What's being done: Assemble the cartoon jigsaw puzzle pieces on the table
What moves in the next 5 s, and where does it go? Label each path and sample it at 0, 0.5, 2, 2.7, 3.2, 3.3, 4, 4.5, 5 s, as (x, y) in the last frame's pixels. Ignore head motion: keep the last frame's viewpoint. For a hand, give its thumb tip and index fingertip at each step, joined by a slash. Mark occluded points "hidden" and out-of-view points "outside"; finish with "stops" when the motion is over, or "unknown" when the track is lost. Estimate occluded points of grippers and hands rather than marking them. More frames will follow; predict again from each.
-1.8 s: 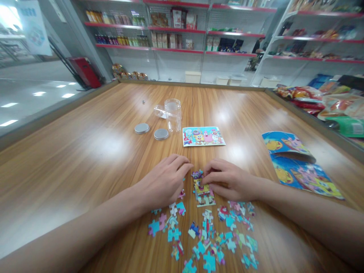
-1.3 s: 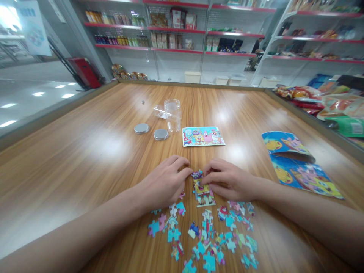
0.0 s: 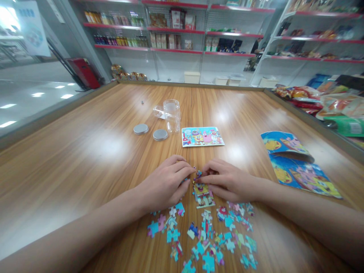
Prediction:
left hand: (190, 181)/(198, 175) (188, 177)/(191, 177) (181, 181)/(193, 178) (189, 181)/(189, 183) (188, 181)/(187, 190) (188, 181)/(187, 191) (191, 177)/(190, 177) (192, 179)/(191, 178) (194, 182)/(196, 183)

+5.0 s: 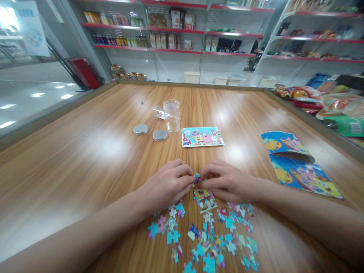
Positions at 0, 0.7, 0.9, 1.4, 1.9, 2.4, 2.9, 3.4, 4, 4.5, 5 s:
left hand: (194, 183)/(196, 183) (194, 181)/(196, 182) (194, 183)/(196, 184) (194, 185)/(199, 185) (193, 185)/(197, 187) (195, 187)/(200, 188) (192, 187)/(198, 189) (190, 188)/(197, 188) (191, 187)/(197, 189) (190, 187)/(190, 191) (193, 193)/(199, 190)

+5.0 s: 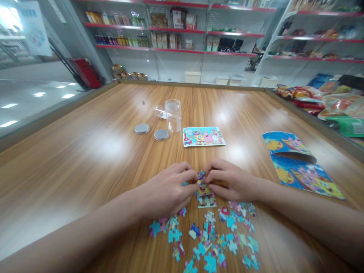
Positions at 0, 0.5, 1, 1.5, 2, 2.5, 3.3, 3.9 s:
dark blue and cream puzzle piece: (195, 231) (195, 231) (195, 231) (195, 231) (195, 228) (194, 216) (193, 200) (191, 198)
left hand: (194, 192)/(200, 189) (193, 191)/(193, 192) (195, 194)/(201, 194) (196, 195)/(197, 191) (204, 242)/(201, 213) (194, 212)/(195, 214) (194, 206)/(191, 198) (192, 203)/(190, 196)
right hand: (211, 187)/(206, 185) (211, 187)/(206, 186) (211, 185)/(208, 186) (211, 185)/(206, 185) (211, 185)/(203, 183) (211, 185)/(203, 183) (211, 180)/(204, 179) (210, 180)/(205, 179)

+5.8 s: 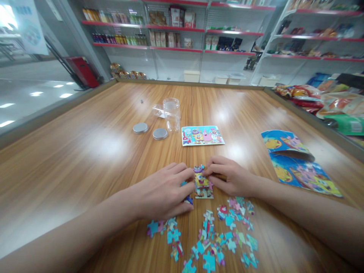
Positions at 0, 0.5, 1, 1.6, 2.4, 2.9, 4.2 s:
left hand: (193, 205)/(189, 196) (188, 203)/(189, 198) (189, 202)/(189, 196) (188, 201)/(189, 197) stops

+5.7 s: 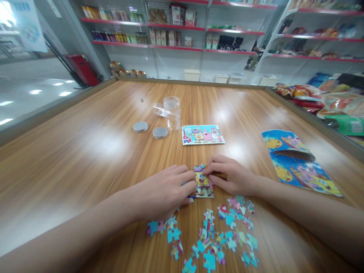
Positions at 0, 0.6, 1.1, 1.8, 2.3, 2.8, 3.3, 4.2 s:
dark blue and cream puzzle piece: (191, 199) (190, 195) (188, 191) (188, 192) (188, 191) (189, 192) (189, 194) (189, 196)
left hand: (190, 198)/(190, 198) (190, 197)/(190, 193) (189, 195)/(185, 190) (186, 195)/(180, 187) (187, 193)/(184, 188) (191, 199)/(184, 195) (192, 202)/(184, 202) (196, 209)/(205, 193)
right hand: (210, 177)/(203, 177) (210, 177)/(203, 176) (210, 177)/(203, 176) (211, 177)/(203, 177) (210, 177)/(203, 177) (211, 177)/(204, 176) (213, 171)/(205, 172) (214, 171)/(209, 171)

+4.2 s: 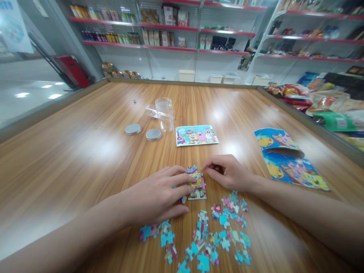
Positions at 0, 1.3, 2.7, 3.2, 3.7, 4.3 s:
red and blue puzzle piece: (216, 210) (211, 206) (213, 203) stops
left hand: (190, 210)/(198, 194) (186, 204)/(196, 193) (170, 204)/(159, 184) (170, 198)/(158, 188) (165, 193)/(160, 186) (166, 193)/(159, 189)
right hand: (208, 172)/(202, 171) (212, 211)/(213, 204) (205, 177)/(210, 182) stops

